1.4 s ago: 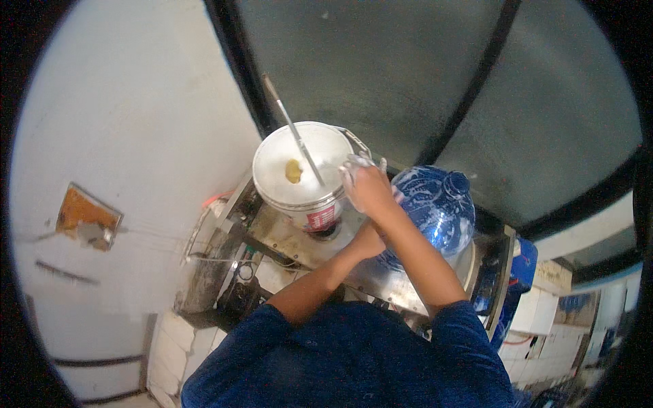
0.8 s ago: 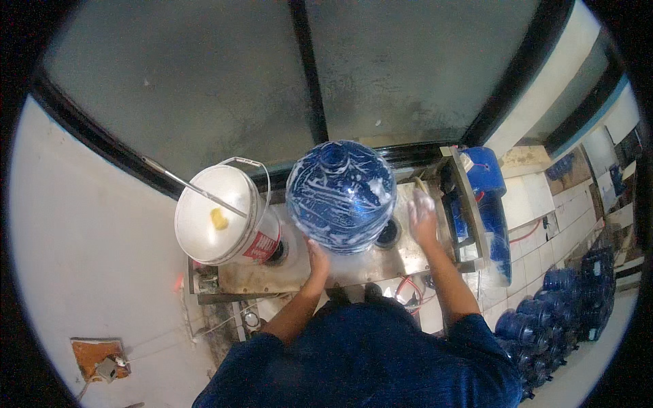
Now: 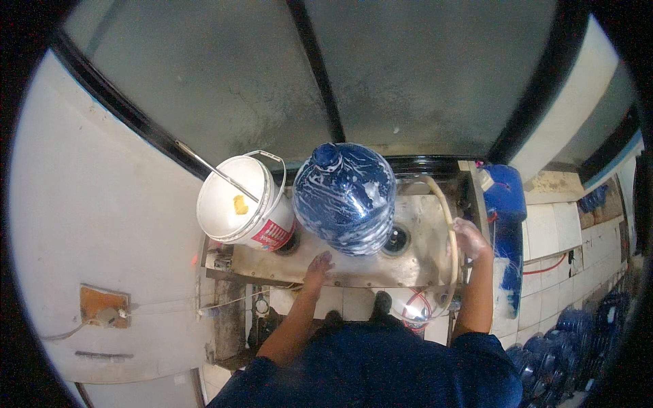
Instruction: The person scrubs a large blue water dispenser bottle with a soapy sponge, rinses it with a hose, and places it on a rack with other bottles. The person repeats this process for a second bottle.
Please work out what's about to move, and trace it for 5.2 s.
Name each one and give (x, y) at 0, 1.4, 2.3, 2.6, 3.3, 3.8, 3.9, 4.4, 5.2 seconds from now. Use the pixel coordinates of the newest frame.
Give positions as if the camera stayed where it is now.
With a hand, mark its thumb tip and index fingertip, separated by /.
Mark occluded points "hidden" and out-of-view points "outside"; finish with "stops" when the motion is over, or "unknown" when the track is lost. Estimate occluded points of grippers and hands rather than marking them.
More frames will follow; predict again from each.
beige rubber hose: (453, 243) (295, 393) (382, 393) (425, 361) outside (460, 406) (464, 407) (451, 358) (341, 228)
left hand: (325, 259)/(326, 253) (323, 226)/(339, 232) (362, 239)/(363, 241) (404, 261)/(413, 264) (467, 305)/(470, 310) (483, 300)/(482, 308) (488, 302)/(485, 310) (459, 248)/(461, 255) (319, 200)/(317, 182)
right hand: (452, 217)/(448, 218) (403, 349)/(405, 333) (427, 341)/(429, 327) (443, 319)/(436, 319) (408, 252)/(409, 247) (421, 232)/(419, 228) (427, 232)/(426, 229) (411, 210)/(401, 215) (424, 247)/(428, 231)

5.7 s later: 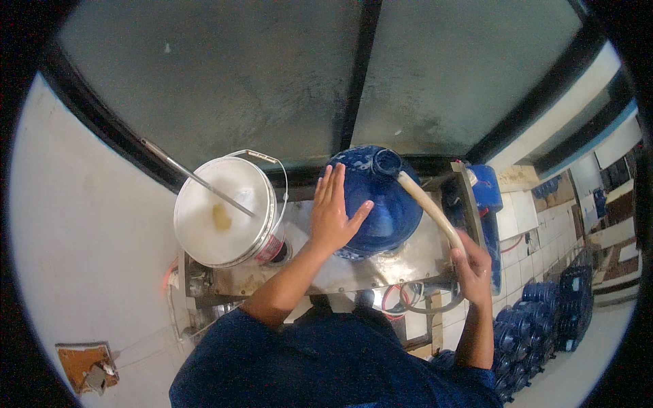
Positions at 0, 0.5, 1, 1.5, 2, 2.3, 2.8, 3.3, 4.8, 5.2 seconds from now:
large blue water bottle: (373, 202) (369, 206) (365, 204) (362, 203) (356, 203) (361, 207) (354, 207) (343, 200) (339, 192) (359, 190)
beige rubber hose: (444, 224) (437, 205) (431, 198) (428, 197) (430, 195) (426, 192) (424, 189) (442, 225) (424, 219) (433, 207)
left hand: (371, 204)/(342, 166) (389, 183)/(389, 161) (389, 178)/(391, 149) (385, 174)/(388, 142) (387, 171)/(393, 146) (385, 179)/(386, 147) (375, 181)/(376, 140) (301, 210)/(290, 195) (317, 219)/(286, 195) (386, 157)/(377, 132)
right hand: (452, 249)/(452, 233) (453, 227)/(448, 207) (447, 218)/(441, 199) (441, 218)/(437, 198) (444, 216)/(438, 197) (441, 214)/(435, 195) (435, 209)/(429, 190) (450, 243)/(446, 233) (433, 237)/(429, 224) (444, 228)/(439, 209)

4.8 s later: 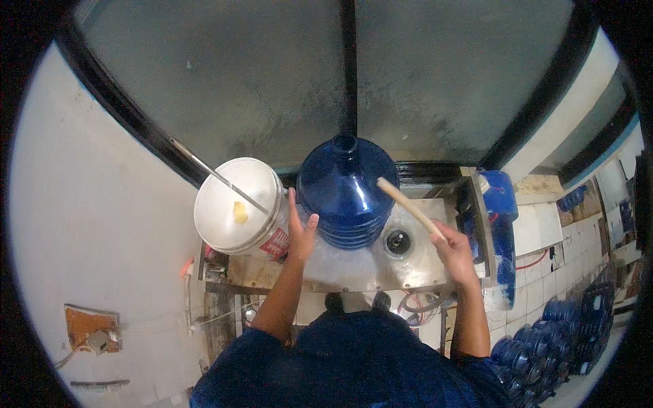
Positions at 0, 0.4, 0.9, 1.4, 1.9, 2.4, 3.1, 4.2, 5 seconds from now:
large blue water bottle: (347, 192) (364, 191) (364, 206) (353, 229) (390, 217) (383, 213) (395, 212) (382, 209) (378, 208)
beige rubber hose: (423, 219) (425, 203) (435, 220) (450, 225) (397, 240) (401, 237) (467, 217) (427, 233) (379, 225)
left hand: (320, 214)/(294, 191) (387, 157)/(377, 134) (296, 204)/(287, 198) (279, 256)/(274, 241) (324, 246)/(320, 224) (316, 230)/(315, 210) (353, 202)/(343, 186) (318, 239)/(317, 224) (344, 202)/(328, 182)
right hand: (432, 237)/(429, 225) (434, 224)/(433, 206) (444, 240)/(442, 226) (452, 234)/(451, 226) (404, 253)/(402, 241) (409, 252)/(407, 238) (470, 226)/(471, 219) (432, 246)/(433, 236) (387, 237)/(385, 224)

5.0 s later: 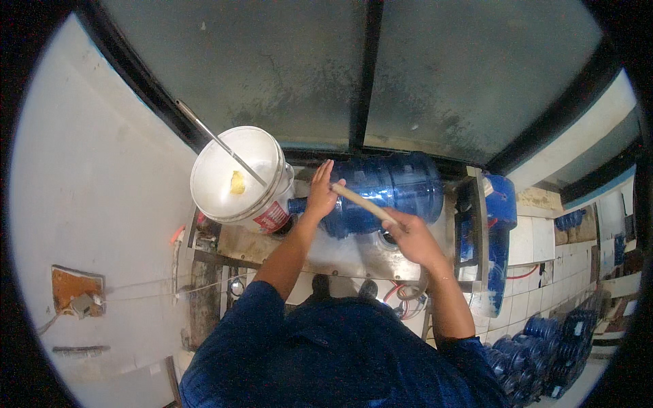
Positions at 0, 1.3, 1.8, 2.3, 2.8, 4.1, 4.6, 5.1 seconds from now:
beige rubber hose: (377, 211) (430, 221) (395, 217) (456, 214) (464, 216) (371, 221) (450, 211) (460, 209)
left hand: (343, 184)/(330, 161) (341, 172)/(327, 162) (331, 217)/(315, 177) (307, 236)/(313, 216) (318, 202)/(315, 181) (344, 179)/(332, 162) (322, 228)/(319, 199) (310, 227)/(301, 213)
right hand: (385, 224)/(384, 211) (433, 232)/(435, 221) (402, 229)/(401, 218) (460, 224)/(461, 216) (468, 227)/(469, 219) (383, 234)/(382, 222) (455, 223)/(458, 214) (463, 218)/(463, 210)

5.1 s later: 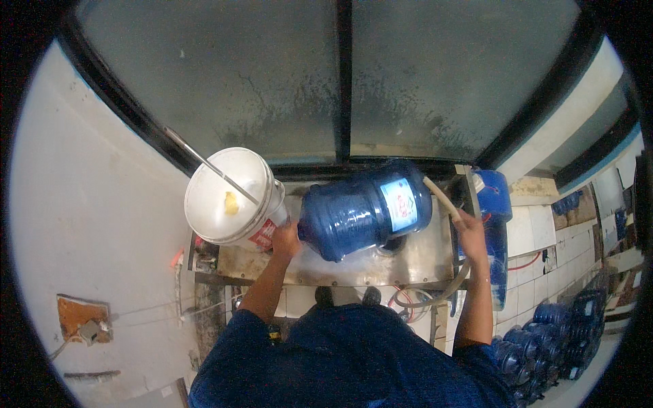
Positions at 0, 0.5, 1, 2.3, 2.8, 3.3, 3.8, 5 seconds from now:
large blue water bottle: (364, 210) (366, 212) (356, 209) (352, 183) stops
beige rubber hose: (452, 209) (364, 239) (439, 220) (433, 228) (412, 236) (375, 277) (377, 270) (407, 234)
left hand: (306, 241)/(296, 228) (305, 250)/(301, 237) (316, 236)/(302, 214) (325, 213)/(306, 201) (404, 256)/(401, 260) (353, 284)/(345, 293) (350, 279)/(341, 289) (396, 251)/(393, 267)
right hand: (456, 218)/(455, 210) (376, 251)/(373, 238) (448, 242)/(446, 227) (440, 247)/(437, 233) (432, 221)/(422, 218) (403, 208)/(405, 203) (412, 216)/(414, 213) (431, 173)/(428, 175)

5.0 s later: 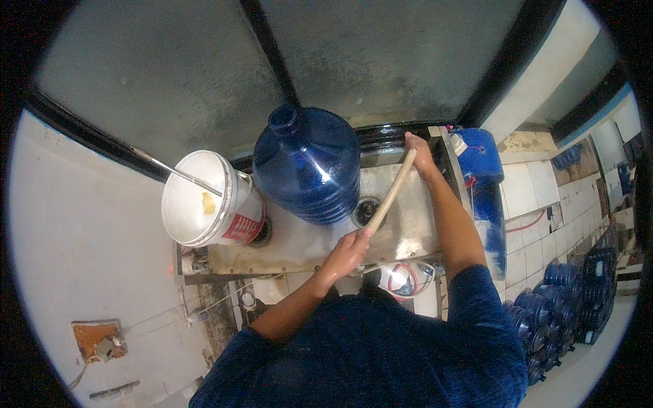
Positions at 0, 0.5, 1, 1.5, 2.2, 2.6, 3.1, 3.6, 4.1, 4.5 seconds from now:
large blue water bottle: (307, 165) (307, 165) (307, 165) (307, 165) (307, 165) (323, 168) (428, 268) (437, 365) (436, 340) (438, 342)
beige rubber hose: (384, 208) (405, 197) (439, 226) (430, 206) (421, 224) stops
left hand: (366, 229)/(368, 246) (408, 199)/(411, 211) (415, 173)/(421, 183) (349, 206)/(358, 211) (303, 177)/(275, 160) (338, 154)/(334, 135) (405, 196)/(417, 171) (469, 316)/(466, 310) (452, 289)/(446, 287) (455, 292)/(446, 295)
right hand: (401, 138)/(398, 141) (428, 214)/(427, 205) (433, 284)/(440, 272) (427, 189)/(427, 180) (411, 167)/(418, 156) (402, 235)/(404, 226) (445, 318)/(435, 306) (429, 397)/(427, 387) (440, 375)/(439, 366) (445, 376)/(444, 367)

